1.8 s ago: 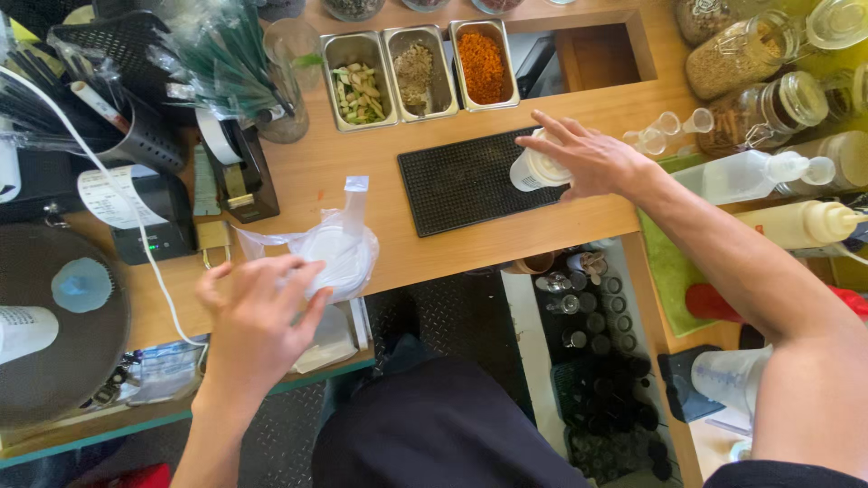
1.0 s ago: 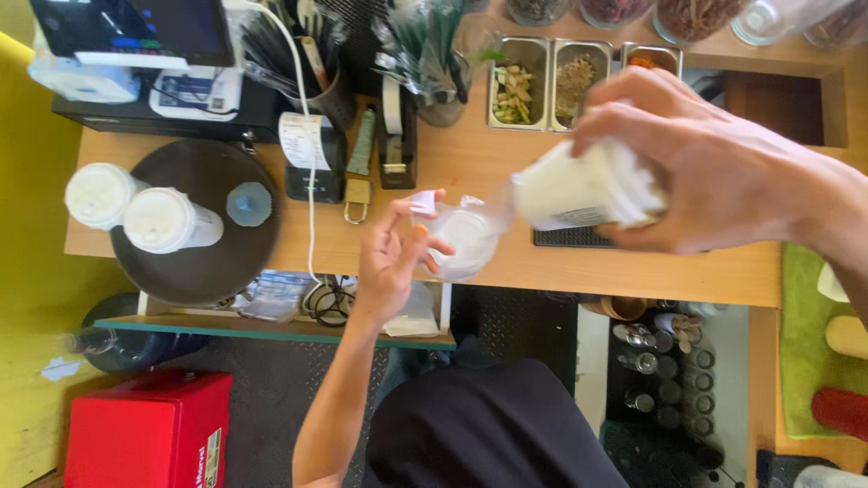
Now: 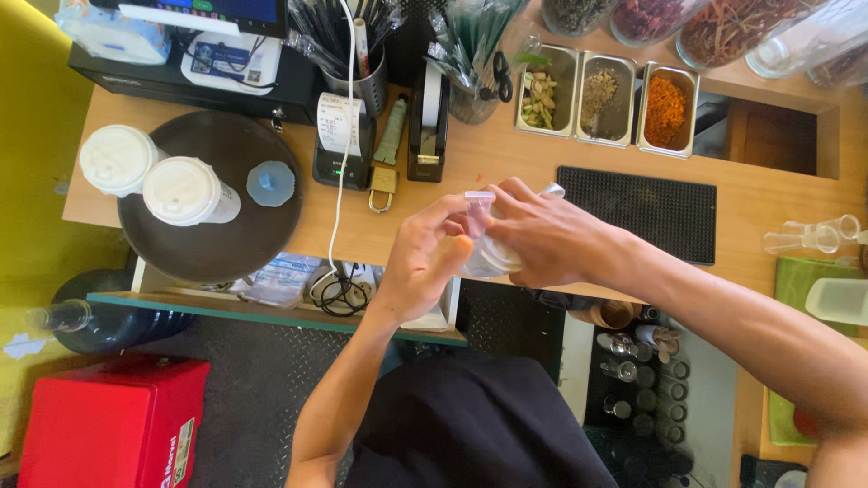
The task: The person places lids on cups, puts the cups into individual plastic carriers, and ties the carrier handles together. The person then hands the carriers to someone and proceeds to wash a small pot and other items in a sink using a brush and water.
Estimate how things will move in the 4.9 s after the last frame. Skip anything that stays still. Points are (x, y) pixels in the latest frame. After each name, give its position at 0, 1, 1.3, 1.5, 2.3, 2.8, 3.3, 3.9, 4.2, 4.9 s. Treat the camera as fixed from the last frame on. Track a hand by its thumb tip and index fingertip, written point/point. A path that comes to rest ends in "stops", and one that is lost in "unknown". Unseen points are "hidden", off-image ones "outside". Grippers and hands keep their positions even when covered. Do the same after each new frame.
white lidded paper cup: (499, 247) (561, 226) (561, 226) (561, 226) (561, 226) (561, 226) (511, 228) (508, 215) (508, 211) (524, 207)
translucent plastic carrier bag: (481, 249) (529, 239) (546, 236) (546, 235) (563, 225) (576, 216) (516, 226) (502, 204) (495, 191) (511, 193)
left hand: (470, 241)/(491, 206) (518, 226)/(530, 210) (520, 222)/(528, 208) (520, 224)/(526, 212) (543, 199)/(543, 166) (540, 205)/(542, 182) (541, 157)/(553, 169) (453, 168)/(466, 158) (453, 236)/(454, 202) (459, 225)/(463, 216)
right hand: (515, 275)/(490, 227) (564, 215)/(549, 226) (617, 219)/(609, 241) (584, 208)/(570, 212) (668, 192)/(656, 199) (684, 154)/(696, 123) (515, 254)/(480, 218) (520, 261)/(469, 194) (522, 255)/(483, 194) (526, 250)/(512, 185)

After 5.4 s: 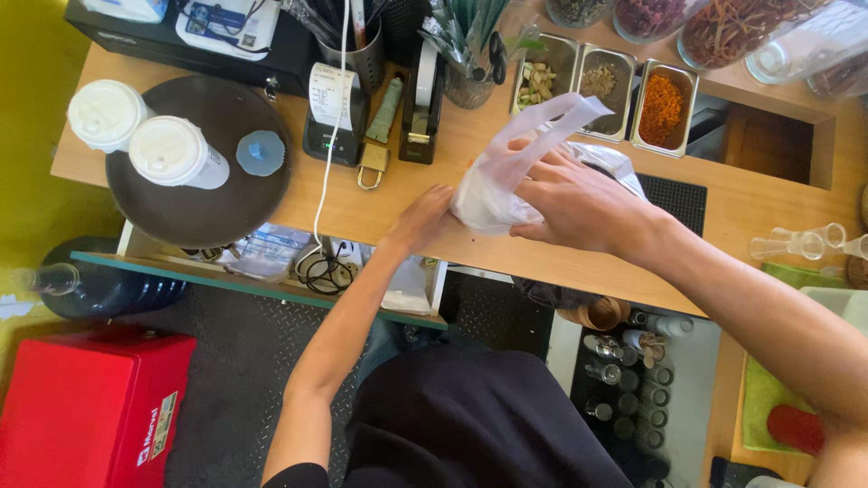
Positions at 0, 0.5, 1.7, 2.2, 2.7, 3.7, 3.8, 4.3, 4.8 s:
translucent plastic carrier bag: (505, 179) (520, 183) (536, 191) (536, 191) (536, 191) (527, 181) (548, 192) (540, 171) (540, 171)
wrapped green straws: hidden hidden outside outside (764, 91) hidden hidden hidden hidden
left hand: (444, 213)/(457, 198) (477, 196)/(437, 145) (484, 13)/outside outside (464, 14)/outside (558, 119)/(543, 83) (566, 113)/(556, 70) (221, 357)/(224, 356) (60, 368)/(71, 367)
right hand: (518, 239)/(496, 189) (587, 218)/(547, 179) outside outside outside (536, 162)/(523, 146) (558, 171)/(542, 138) (287, 293)/(277, 294) (271, 271)/(280, 268)

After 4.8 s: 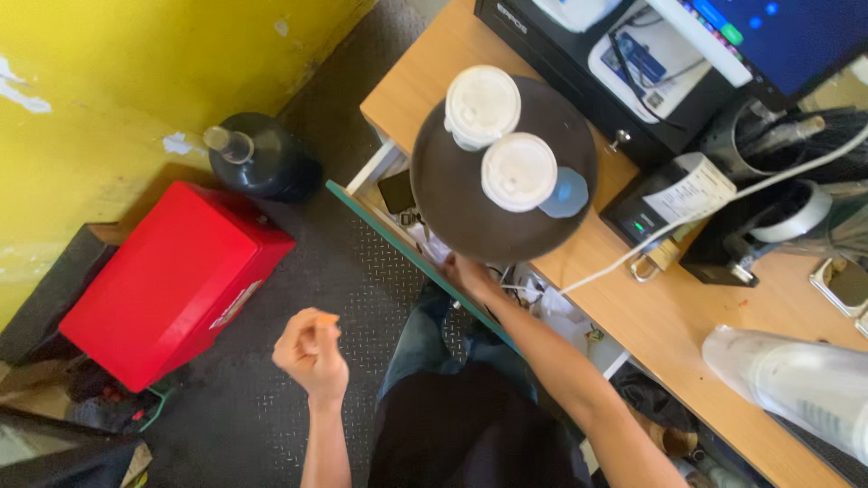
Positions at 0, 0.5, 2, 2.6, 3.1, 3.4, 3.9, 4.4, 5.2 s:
translucent plastic carrier bag: hidden hidden (516, 301) (781, 354) (737, 302) (724, 335) (651, 377) (658, 384) (630, 344)
green-fronted drawer: (454, 278) (454, 278) (454, 278) (454, 278) (454, 278) (454, 278) (454, 278) (471, 279) (531, 271)
left hand: (322, 315)/(330, 318) (437, 259)/(439, 252) (457, 252)/(460, 244) (735, 398)/(713, 379) (758, 296)/(772, 271) (694, 298)/(680, 270) (653, 313)/(653, 312) (648, 338)/(636, 339) (621, 348)/(619, 347)
right hand: (441, 264)/(445, 262) (454, 265)/(462, 252) (614, 354)/(629, 353) (816, 364)/(846, 314) (782, 442)/(756, 370) (739, 377)/(725, 378) (705, 401)/(681, 378) (512, 370)/(539, 339) (613, 375)/(626, 347)

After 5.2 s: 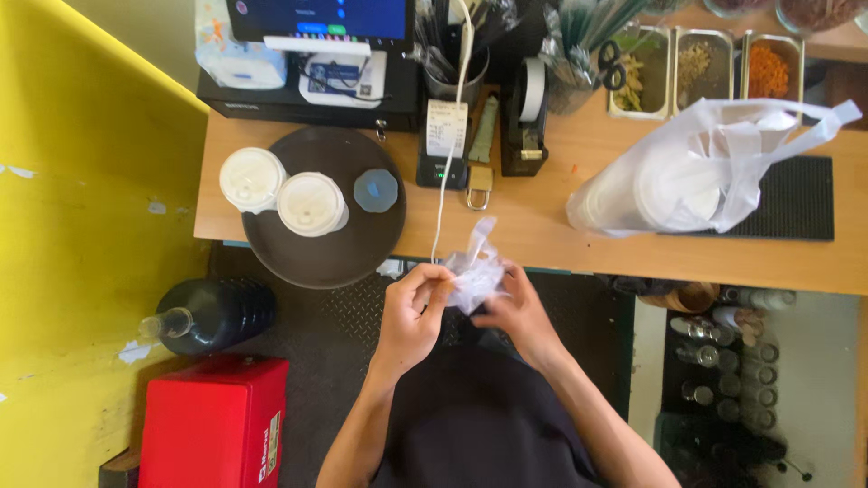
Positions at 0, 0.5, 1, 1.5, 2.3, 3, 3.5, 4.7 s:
translucent plastic carrier bag: (473, 274) (467, 277) (492, 272) (489, 262) (508, 260) (513, 252) (524, 265) (512, 247)
left hand: (450, 286)/(450, 286) (442, 265)/(443, 274) (486, 295)/(463, 297) (453, 272)/(446, 270) (469, 257)/(479, 244) (499, 266)/(487, 244) (502, 268)/(508, 242) (492, 241)/(480, 221)
right hand: (489, 302)/(491, 273) (477, 311)/(476, 272) (507, 272)/(510, 251) (522, 267)/(528, 244) (551, 243)/(535, 226) (500, 261)/(489, 251) (548, 257)/(541, 225) (500, 253)/(498, 241)

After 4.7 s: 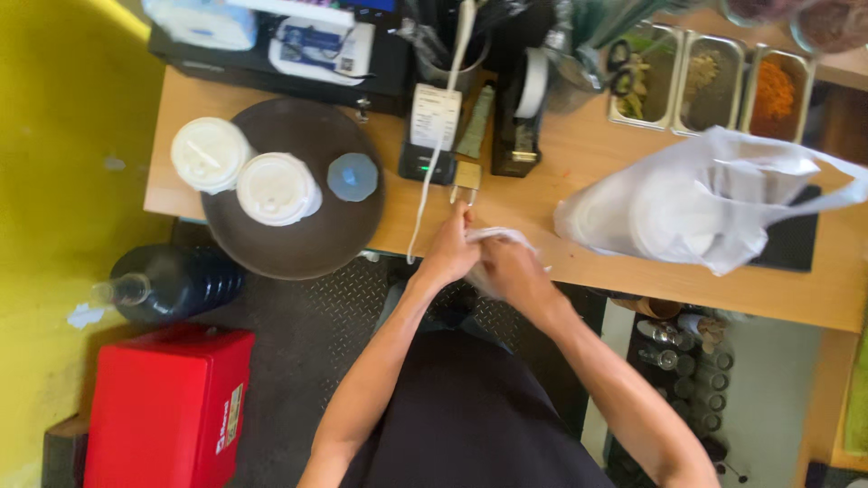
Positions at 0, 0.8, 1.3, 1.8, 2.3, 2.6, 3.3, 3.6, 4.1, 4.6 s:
translucent plastic carrier bag: (499, 252) (538, 233) (537, 240) (542, 228) (509, 230) (491, 231) (479, 230) (488, 236) (475, 224) (493, 232)
white lidded paper cup: (277, 188) (251, 176) (269, 171) (255, 169) (380, 173) (484, 223) (501, 222) (501, 216) (498, 200) (482, 209)
left hand: (480, 243)/(469, 220) (504, 227)/(489, 211) (509, 230)/(496, 215) (512, 224)/(498, 210) (500, 233)/(492, 199) (502, 232)/(485, 213) (450, 259)/(480, 201) (497, 252)/(505, 197) (471, 256)/(463, 194) (464, 200)/(466, 199)
right hand: (486, 258)/(486, 244) (237, 202)/(256, 129) (280, 202)/(263, 136) (290, 204)/(247, 161) (409, 233)/(386, 156) (492, 268)/(487, 197) (499, 262)/(507, 205) (493, 252)/(506, 192) (478, 244)/(519, 181) (544, 231)/(535, 237)

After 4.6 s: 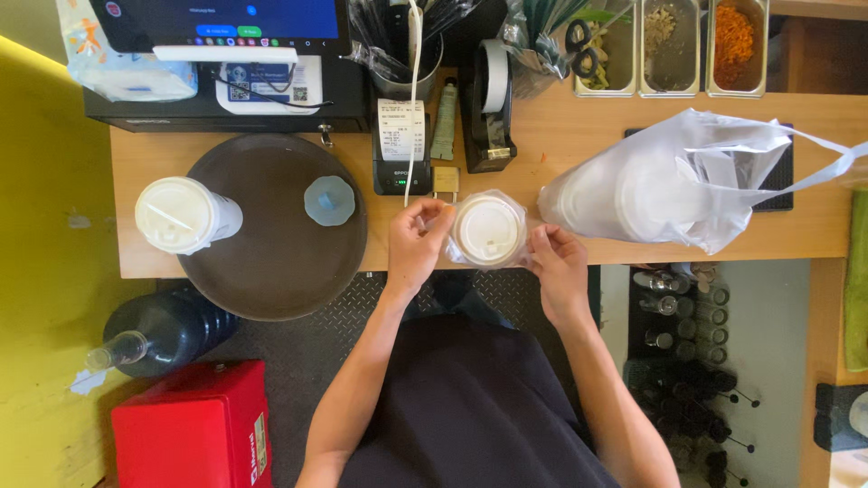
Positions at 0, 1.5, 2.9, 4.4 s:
translucent plastic carrier bag: (486, 237) (504, 267) (446, 238) (435, 252)
white lidded paper cup: (184, 216) (184, 216) (195, 213) (463, 234)
left hand: (452, 214)/(453, 211) (449, 252)/(448, 215) (292, 301)/(286, 290) (413, 234)/(430, 212)
right hand: (538, 228)/(529, 235) (564, 294)/(610, 233) (218, 255)/(155, 196) (461, 284)/(449, 205)

